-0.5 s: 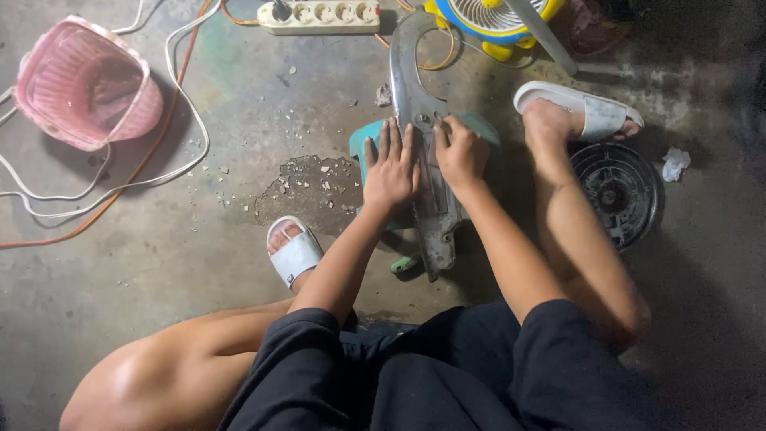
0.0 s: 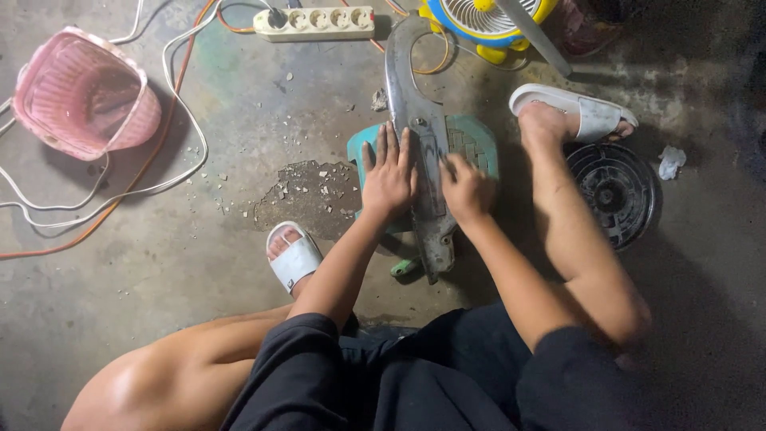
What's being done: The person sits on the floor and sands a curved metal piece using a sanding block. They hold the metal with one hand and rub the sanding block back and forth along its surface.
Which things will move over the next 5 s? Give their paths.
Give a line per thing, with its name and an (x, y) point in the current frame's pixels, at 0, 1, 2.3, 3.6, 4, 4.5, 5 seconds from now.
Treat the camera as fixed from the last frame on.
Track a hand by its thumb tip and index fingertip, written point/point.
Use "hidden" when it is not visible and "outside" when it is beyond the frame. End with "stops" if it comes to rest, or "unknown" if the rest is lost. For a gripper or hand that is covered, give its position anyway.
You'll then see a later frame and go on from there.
dark sanding block: (448, 166) (444, 160) (442, 143) (438, 118) (446, 196) (452, 179) (434, 110)
right hand: (443, 164)/(446, 163) (440, 161)/(444, 155) (437, 141)/(439, 136) (432, 117)/(435, 113) (436, 191)/(440, 190) (442, 176)/(449, 178) (429, 110)/(433, 109)

